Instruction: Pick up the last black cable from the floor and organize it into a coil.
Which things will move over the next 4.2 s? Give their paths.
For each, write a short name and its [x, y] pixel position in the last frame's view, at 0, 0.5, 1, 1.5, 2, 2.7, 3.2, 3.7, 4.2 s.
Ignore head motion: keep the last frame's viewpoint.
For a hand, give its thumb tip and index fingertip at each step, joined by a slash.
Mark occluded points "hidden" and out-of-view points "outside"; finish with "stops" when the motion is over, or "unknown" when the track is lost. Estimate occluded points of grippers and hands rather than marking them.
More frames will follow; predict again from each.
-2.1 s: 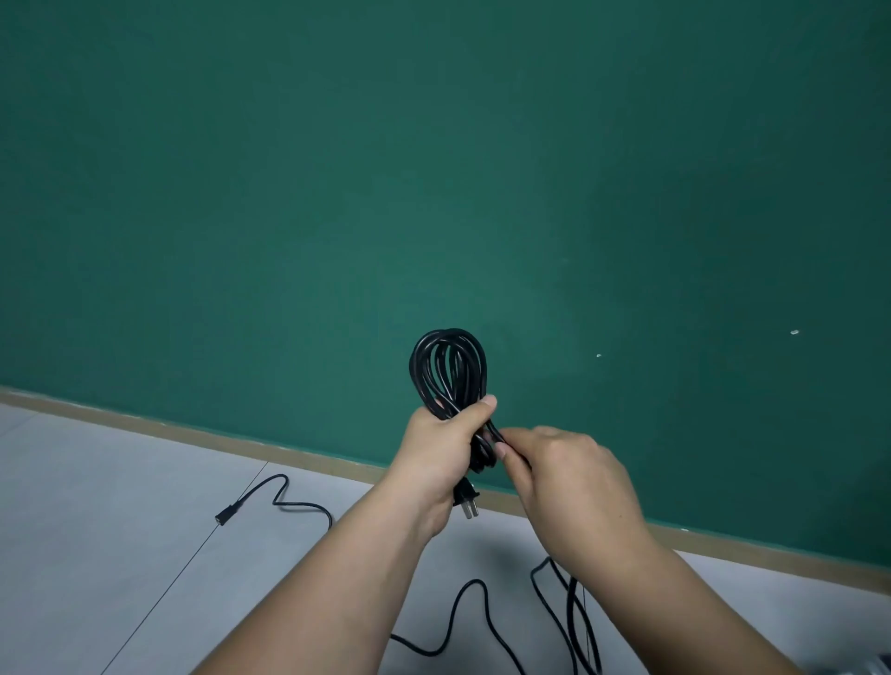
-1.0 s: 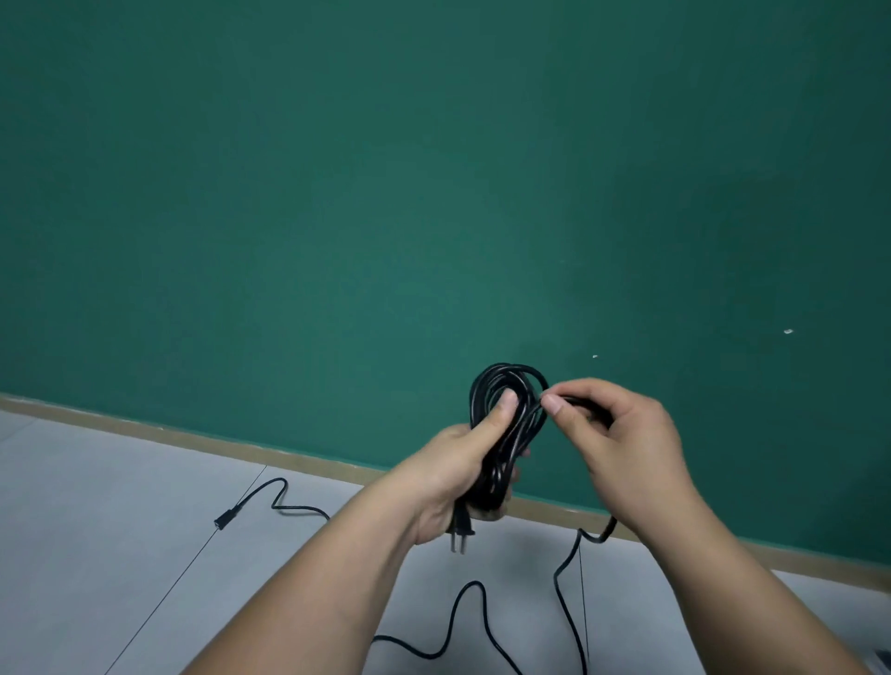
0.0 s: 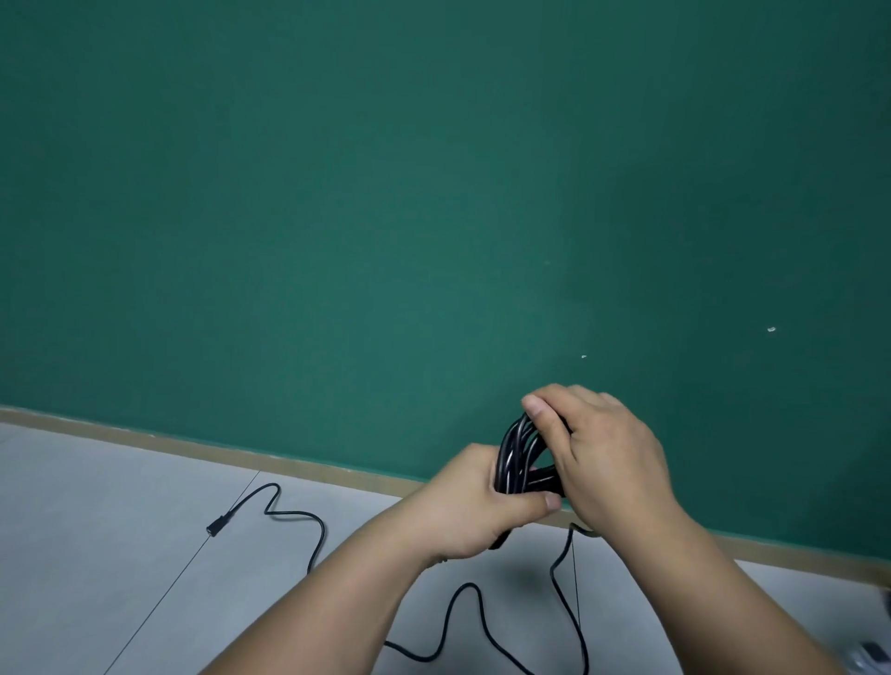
black power extension cable: [518, 470] [530, 451] [514, 481] [486, 434] [479, 426] [393, 400] [487, 436] [505, 441] [509, 443]
left hand: [554, 498]/[524, 502] [563, 472]/[546, 436] [540, 500]/[532, 505] [514, 435]/[507, 448] [504, 423]/[523, 435] [418, 392]/[420, 399] [515, 422]/[519, 440] [535, 474]/[524, 462] [522, 469]/[516, 465]
right hand: [538, 398]/[529, 408] [547, 382]/[543, 394] [509, 409]/[519, 430] [544, 399]/[526, 393] [510, 426]/[508, 432] [467, 491]/[475, 499] [512, 445]/[529, 418] [537, 441]/[567, 423] [572, 375]/[563, 378]

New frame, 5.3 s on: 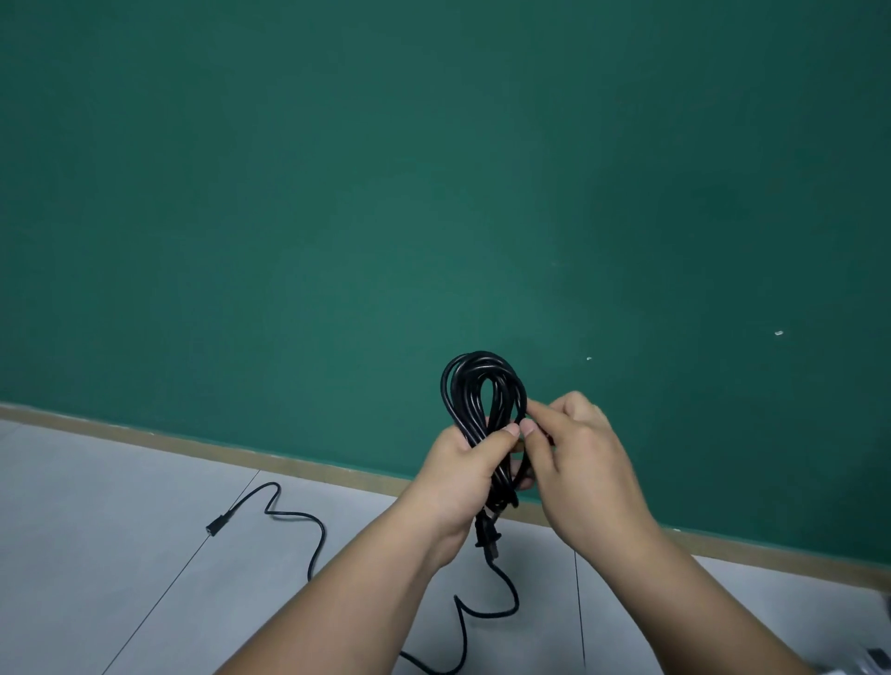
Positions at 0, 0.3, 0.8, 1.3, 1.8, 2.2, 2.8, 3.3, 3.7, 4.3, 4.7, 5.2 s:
black power extension cable: [489, 425] [497, 426] [408, 390] [483, 419] [508, 444] [525, 464] [525, 446] [488, 416] [472, 416] [447, 397] [403, 386] [380, 374]
left hand: [519, 428]/[531, 441] [529, 429]/[538, 440] [436, 379]/[440, 387] [507, 417]/[507, 423] [545, 475]/[536, 467] [532, 498]/[526, 495] [549, 469]/[545, 472] [511, 416]/[515, 444] [497, 413]/[510, 431] [481, 401]/[489, 410] [439, 385]/[443, 387] [403, 362]/[400, 372]
right hand: [528, 420]/[519, 438] [531, 425]/[509, 425] [485, 477]/[489, 501] [523, 450]/[530, 425] [525, 454]/[570, 430] [547, 420]/[558, 411] [585, 375]/[570, 398] [528, 423]/[527, 401] [509, 434]/[496, 406] [491, 426]/[517, 397] [464, 453]/[468, 489] [487, 469]/[494, 486]

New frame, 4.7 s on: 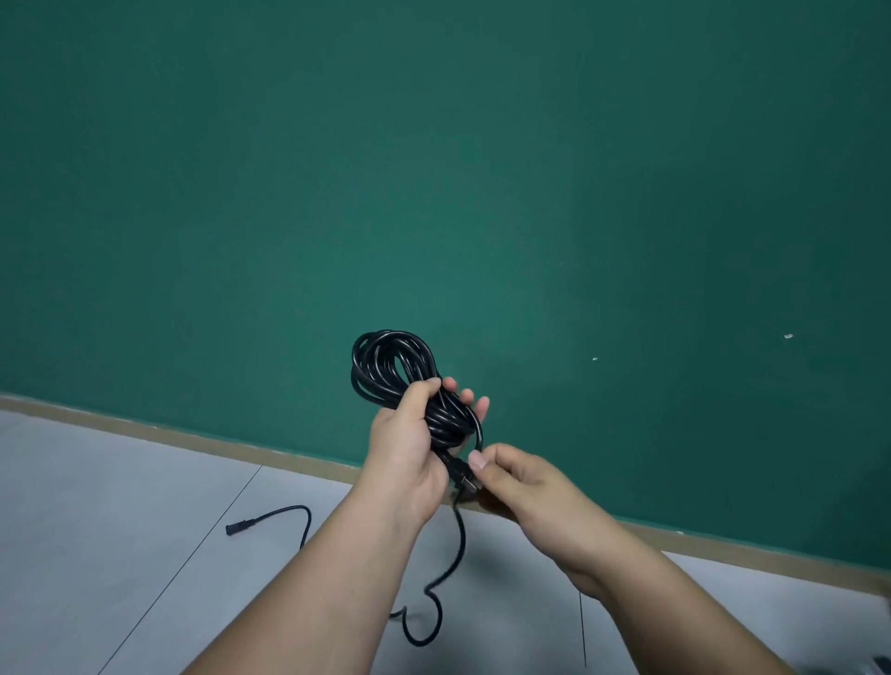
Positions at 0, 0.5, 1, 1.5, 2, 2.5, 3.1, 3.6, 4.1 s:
black power extension cable: [409, 383] [385, 371] [526, 430] [547, 500] [546, 472] [525, 432] [507, 428] [436, 390] [425, 383]
left hand: [445, 382]/[449, 385] [409, 359]/[406, 369] [579, 429]/[580, 437] [572, 531]/[572, 537] [574, 495]/[571, 508] [554, 447]/[561, 456] [538, 435]/[551, 427] [466, 389]/[476, 401] [451, 379]/[458, 388]
right hand: [470, 452]/[473, 488] [493, 467]/[499, 485] [558, 416]/[573, 396] [550, 475]/[581, 436] [594, 417]/[599, 421] [587, 421]/[575, 420] [550, 426]/[538, 412] [505, 466]/[500, 449] [486, 488]/[487, 502]

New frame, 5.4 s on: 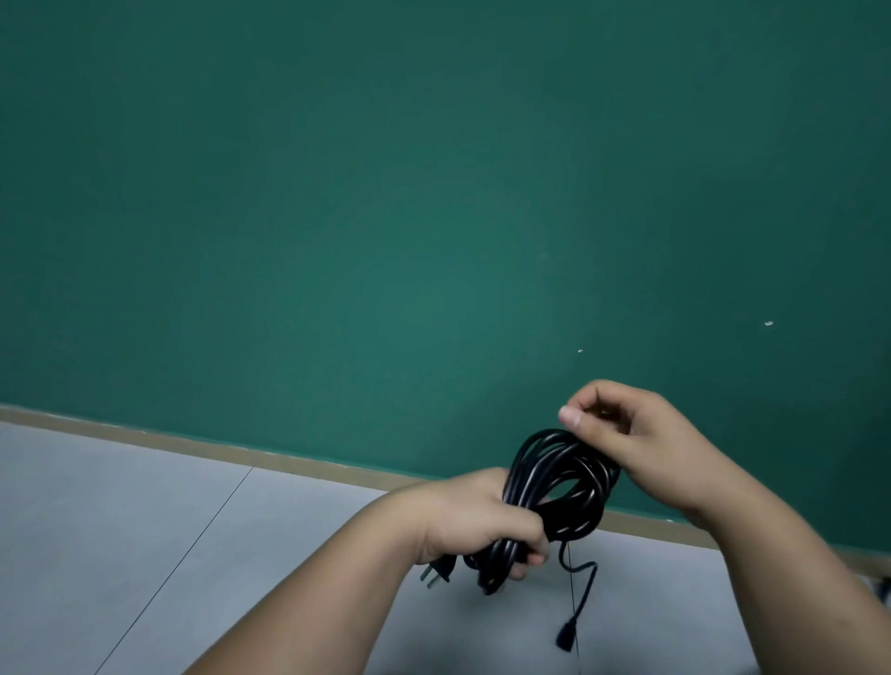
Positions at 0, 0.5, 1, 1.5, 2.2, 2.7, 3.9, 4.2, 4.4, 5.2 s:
black power extension cable: [536, 498] [525, 489] [521, 454] [443, 398] [419, 392] [415, 380] [550, 497] [491, 446] [493, 457] [458, 442]
left hand: [538, 544]/[541, 540] [527, 540]/[530, 532] [529, 494]/[551, 483] [474, 406]/[479, 414] [452, 393]/[457, 400] [460, 367]/[449, 378] [532, 545]/[535, 513] [524, 473]/[514, 468] [521, 505]/[506, 487] [450, 477]/[444, 453]
right hand: [558, 414]/[570, 426] [565, 400]/[579, 402] [570, 391]/[568, 413] [524, 433]/[529, 455] [489, 473]/[475, 459] [527, 456]/[538, 468] [564, 464]/[561, 462] [519, 441]/[518, 459] [533, 453]/[525, 476] [516, 527]/[496, 523]

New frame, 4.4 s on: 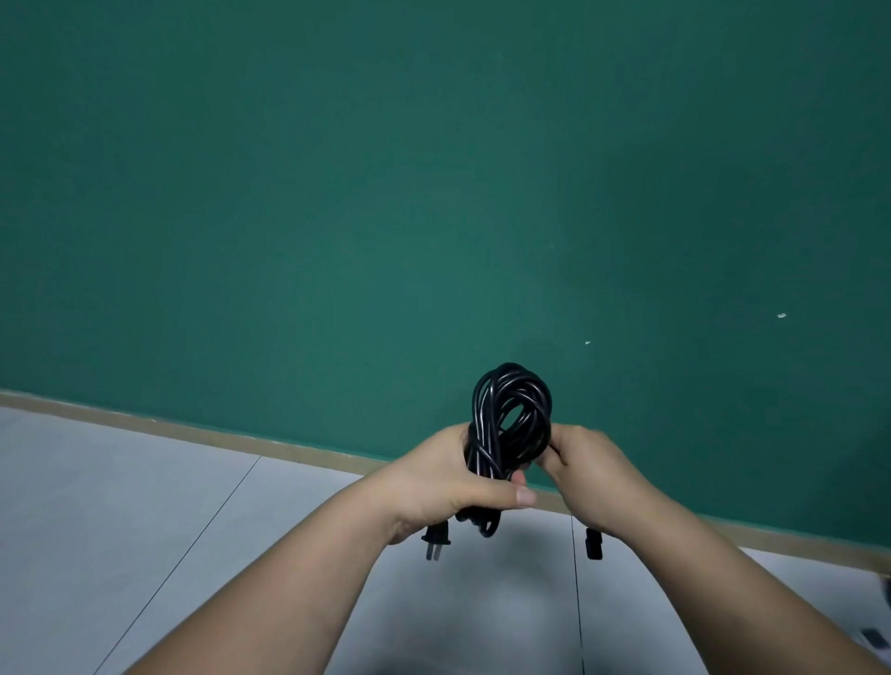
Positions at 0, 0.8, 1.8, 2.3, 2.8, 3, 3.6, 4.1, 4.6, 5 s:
black power extension cable: [498, 448] [464, 432] [509, 412] [484, 386] [502, 398] [501, 400] [504, 393] [502, 405] [510, 407] [499, 401]
left hand: [526, 495]/[512, 477] [456, 467]/[449, 444] [538, 426]/[516, 399] [507, 383]/[507, 400] [507, 375]/[539, 389] [511, 373]/[524, 400] [522, 396]/[518, 397] [529, 408]/[522, 410] [532, 408]/[535, 419] [523, 402]/[518, 412]
right hand: [540, 444]/[531, 466] [521, 517]/[501, 513] [542, 422]/[529, 410] [540, 401]/[533, 394] [581, 352]/[556, 354] [582, 366]/[594, 336] [557, 395]/[529, 370] [552, 399]/[528, 390] [548, 389]/[541, 377] [548, 392]/[525, 374]

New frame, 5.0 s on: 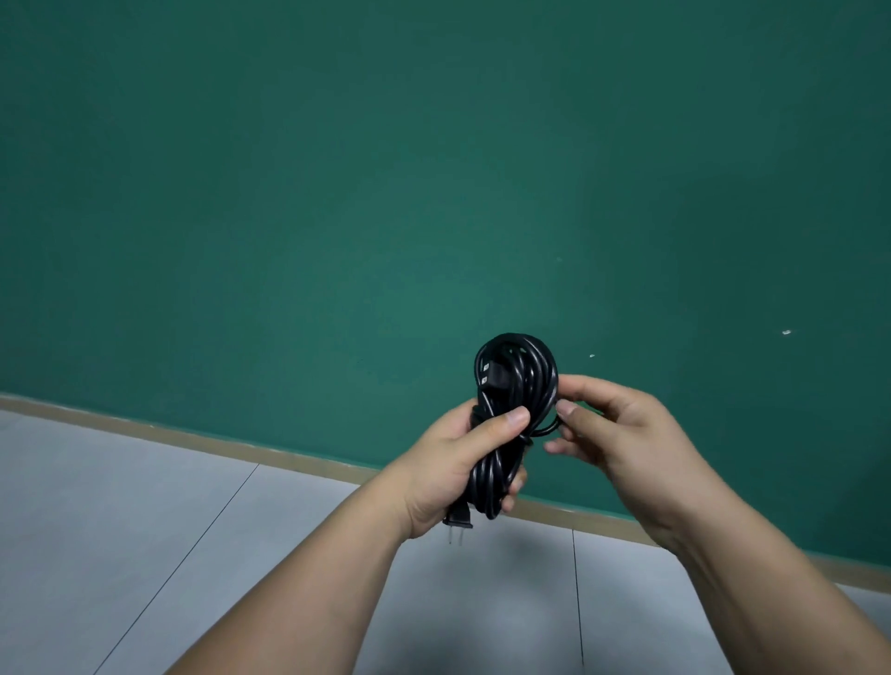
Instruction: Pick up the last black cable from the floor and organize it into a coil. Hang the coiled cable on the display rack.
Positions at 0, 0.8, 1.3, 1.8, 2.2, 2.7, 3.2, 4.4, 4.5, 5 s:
black power extension cable: [507, 415] [517, 401] [512, 413] [514, 407] [607, 428] [781, 393] [797, 358] hidden hidden hidden
left hand: [533, 417]/[526, 426] [537, 419]/[498, 415] [515, 395]/[510, 411] [545, 385]/[525, 400] [654, 446]/[611, 414] [782, 337]/[772, 371] [784, 326]/[784, 352] unknown
right hand: [557, 406]/[533, 388] [496, 446]/[517, 392] [553, 411]/[562, 393] [560, 480]/[560, 468] [728, 454]/[708, 432] [875, 400]/[768, 385] [831, 377]/[816, 350] unknown

